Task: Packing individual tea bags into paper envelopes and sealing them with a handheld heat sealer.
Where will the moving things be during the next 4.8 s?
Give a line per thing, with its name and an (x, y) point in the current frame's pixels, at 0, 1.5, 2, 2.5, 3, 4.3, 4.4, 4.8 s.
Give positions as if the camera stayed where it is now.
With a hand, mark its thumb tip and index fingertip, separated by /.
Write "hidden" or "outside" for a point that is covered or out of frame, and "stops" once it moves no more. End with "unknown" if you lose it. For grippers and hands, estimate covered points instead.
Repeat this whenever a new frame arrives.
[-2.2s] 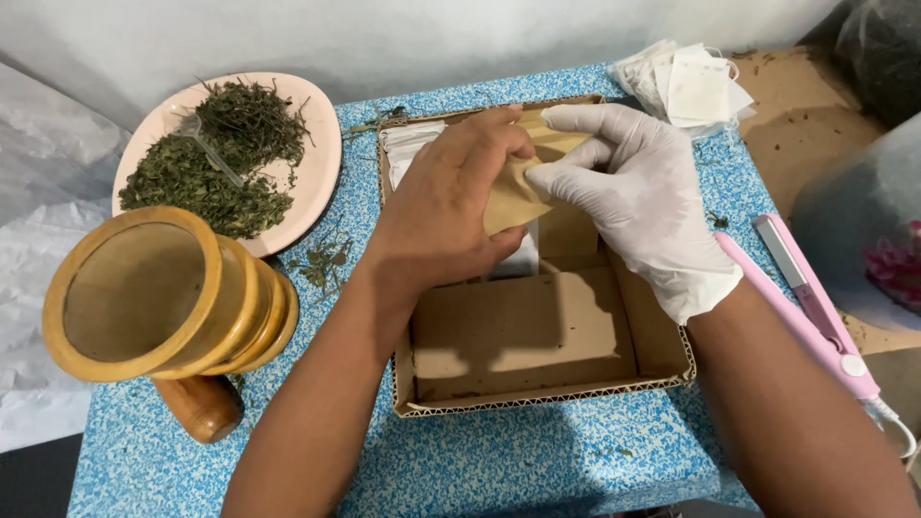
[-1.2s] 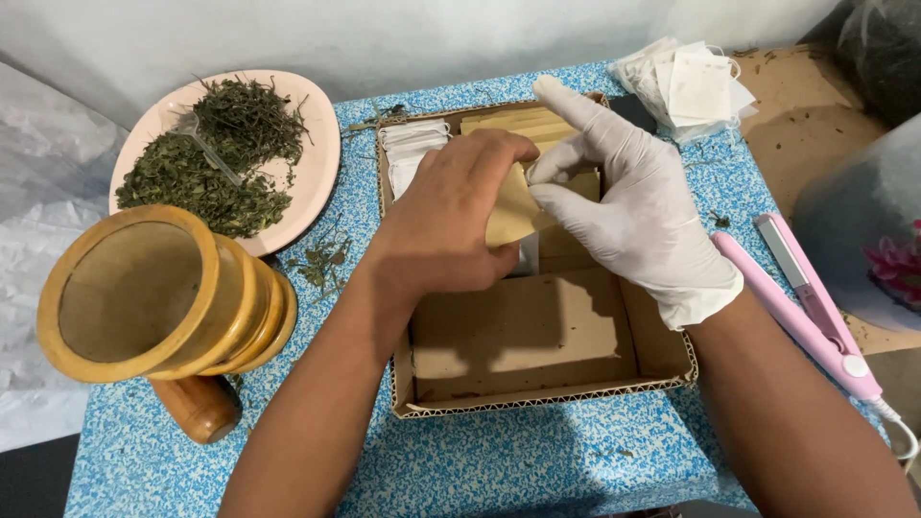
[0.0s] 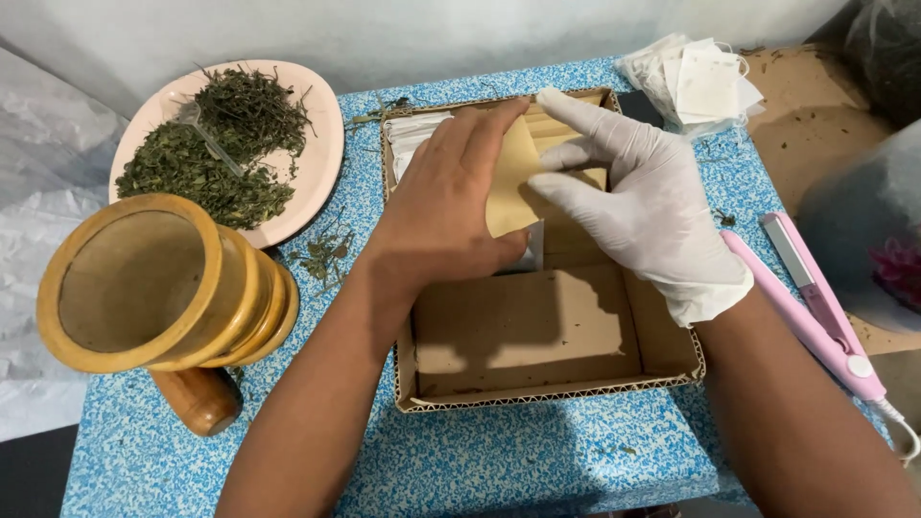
brown paper envelope: (515, 184) (521, 175) (515, 185) (524, 188) (510, 185) (531, 198) stops
left hand: (528, 235)/(528, 106) (522, 243)/(529, 117) (526, 242)/(528, 124) (530, 246)/(529, 113) (526, 239)/(520, 112) (536, 249)/(549, 118) (536, 247)/(547, 119) (534, 243)/(558, 130)
right hand: (538, 183)/(538, 92) (553, 168)/(566, 84) (547, 169)/(560, 84) (549, 169)/(556, 89) (534, 200)/(545, 87) (556, 173)/(557, 90) (551, 173)/(538, 103) (567, 183)/(559, 78)

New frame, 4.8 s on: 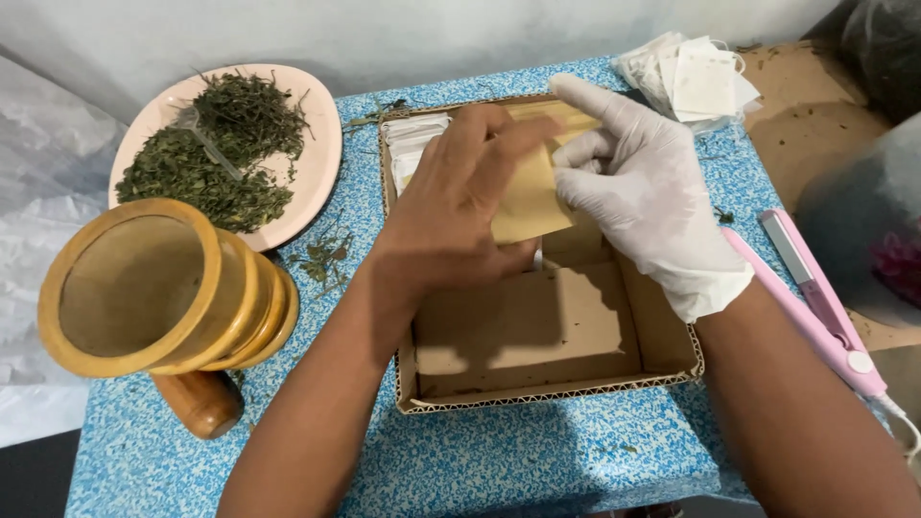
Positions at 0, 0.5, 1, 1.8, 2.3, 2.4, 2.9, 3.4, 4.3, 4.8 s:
brown paper envelope: (531, 196) (529, 199) (519, 191) (528, 171) (537, 173) (537, 173) (536, 176) (536, 165) (518, 173) (522, 177)
left hand: (533, 243)/(554, 130) (535, 239)/(553, 155) (540, 228)/(535, 118) (530, 235)/(523, 114) (536, 250)/(523, 119) (537, 250)/(523, 119) (529, 248)/(521, 122) (532, 259)/(507, 115) (511, 236)/(520, 118) (534, 236)/(519, 90)
right hand: (564, 183)/(554, 79) (562, 169)/(570, 67) (567, 180)/(596, 31) (538, 180)/(576, 58) (551, 168)/(561, 77) (551, 167)/(559, 80) (554, 172)/(564, 73) (560, 155)/(586, 58) (570, 142)/(603, 31) (567, 167)/(599, 42)

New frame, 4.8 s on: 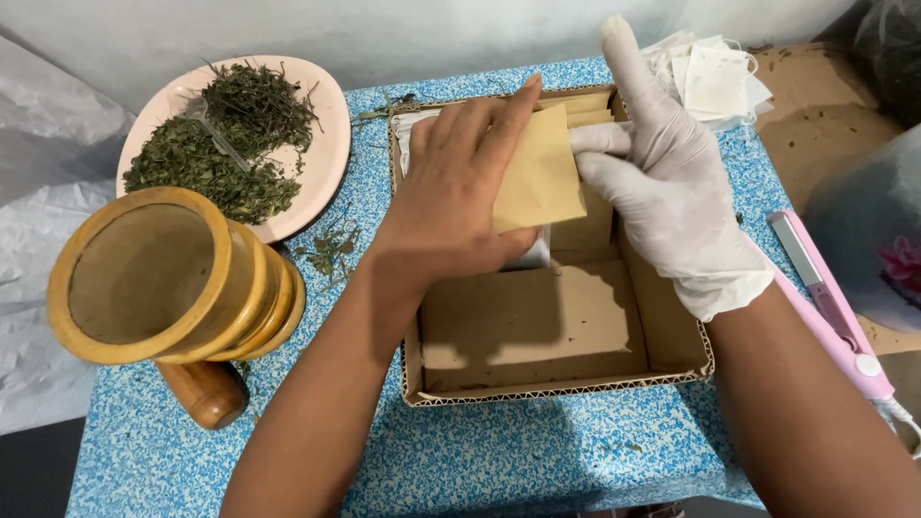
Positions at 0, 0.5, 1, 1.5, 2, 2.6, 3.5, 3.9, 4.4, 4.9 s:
brown paper envelope: (535, 173) (529, 179) (529, 189) (528, 183) (527, 186) (523, 182) (526, 181) (524, 184) (515, 179) (512, 179)
left hand: (546, 232)/(535, 85) (540, 243)/(539, 92) (526, 247)/(544, 98) (549, 241)/(536, 108) (548, 242)/(531, 111) (552, 239)/(520, 118) (553, 241)/(533, 112) (569, 234)/(521, 115) (551, 223)/(502, 115) (555, 223)/(500, 112)
right hand: (580, 163)/(617, 37) (568, 193)/(602, 37) (582, 207)/(598, 44) (569, 189)/(595, 47) (571, 170)/(579, 54) (551, 193)/(563, 84) (550, 192)/(572, 61) (544, 200)/(560, 71) (547, 204)/(545, 91) (556, 191)/(548, 85)

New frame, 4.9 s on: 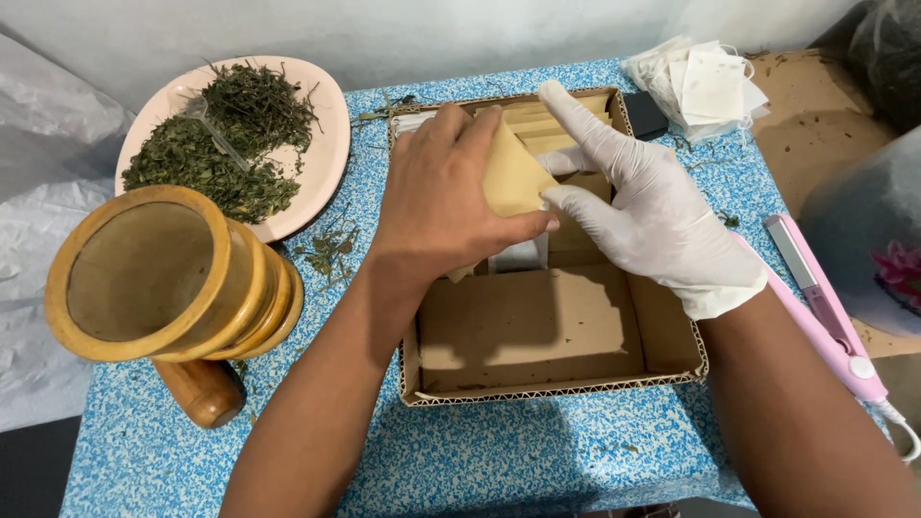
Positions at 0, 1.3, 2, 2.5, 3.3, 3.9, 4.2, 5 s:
brown paper envelope: (511, 178) (513, 192) (501, 173) (495, 169) (512, 194) (517, 196) stops
white tea bag: (521, 255) (521, 255) (521, 255) (521, 255) (538, 216) (551, 186) (563, 176) (571, 133)
left hand: (553, 222)/(500, 112) (547, 225)/(518, 142) (544, 199)/(490, 124) (548, 197)/(481, 113) (565, 239)/(515, 140) (553, 245)/(515, 143) (564, 251)/(526, 143) (555, 250)/(515, 153)
right hand: (554, 190)/(547, 86) (546, 194)/(546, 96) (558, 175)/(543, 151) (551, 231)/(545, 206) (580, 201)/(568, 193) (581, 184)/(546, 173) (565, 167)/(560, 144) (602, 149)/(590, 84)

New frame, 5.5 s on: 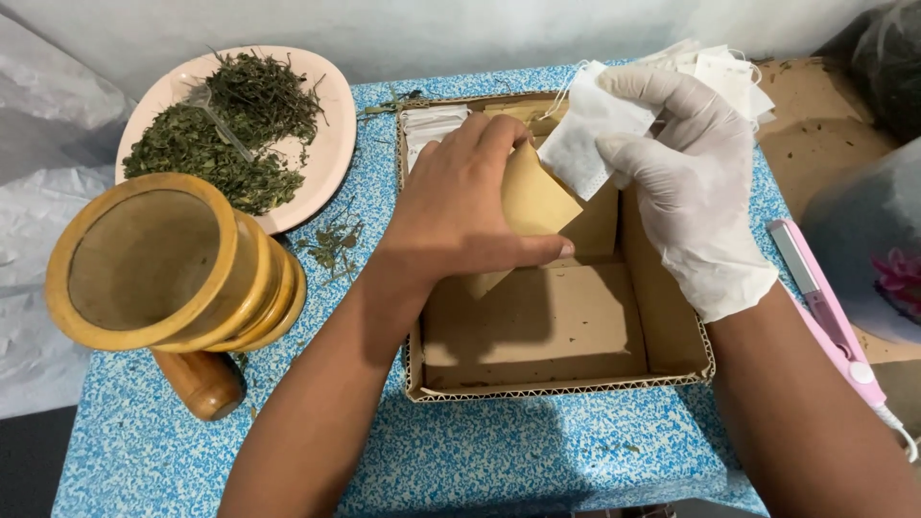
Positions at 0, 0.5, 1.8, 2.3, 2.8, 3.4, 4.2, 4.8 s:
white tea bag: (591, 132) (588, 135) (567, 126) (552, 133) (547, 139) (545, 148) (542, 160) hidden
left hand: (563, 249)/(527, 143) (568, 250)/(532, 133) (567, 240)/(509, 137) (567, 237)/(505, 134) (567, 238)/(504, 139) (568, 242)/(508, 141) (573, 251)/(512, 152) (568, 255)/(520, 150)
right hand: (601, 144)/(608, 86) (594, 148)/(605, 87) (584, 152)/(584, 110) (561, 165)/(560, 130) (559, 162)/(556, 133) (552, 162)/(549, 129) (550, 189)/(549, 126) (542, 210)/(532, 128)

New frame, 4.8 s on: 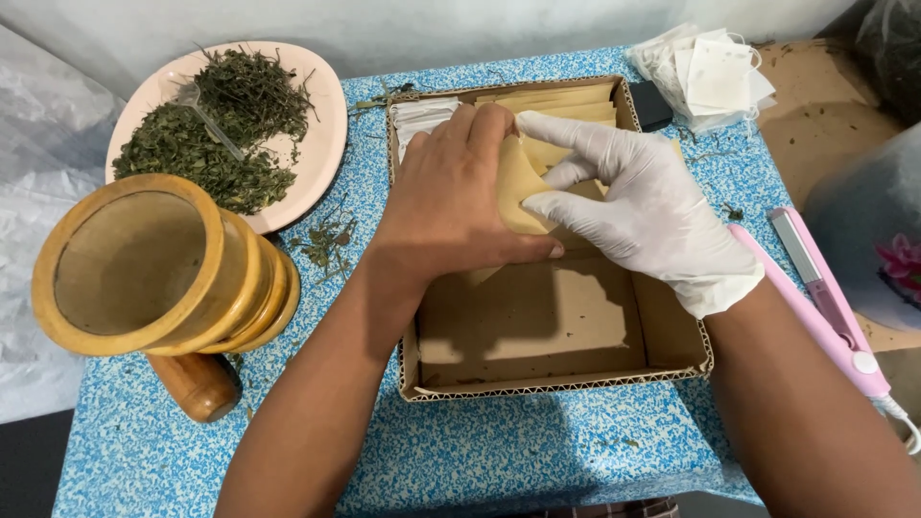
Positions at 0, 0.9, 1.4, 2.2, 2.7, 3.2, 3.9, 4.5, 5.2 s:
left hand: (562, 250)/(511, 143) (566, 253)/(515, 144) (556, 262)/(538, 136) (557, 276)/(554, 113) (564, 260)/(539, 118) (567, 247)/(528, 111) (552, 236)/(526, 134) (546, 208)/(517, 165) (546, 200)/(519, 154)
right hand: (533, 204)/(522, 120) (539, 193)/(535, 100) (561, 150)/(570, 75) (554, 169)/(570, 63) (562, 155)/(585, 53) (578, 193)/(558, 77) (552, 173)/(553, 82) (564, 160)/(551, 79) (568, 164)/(555, 93)

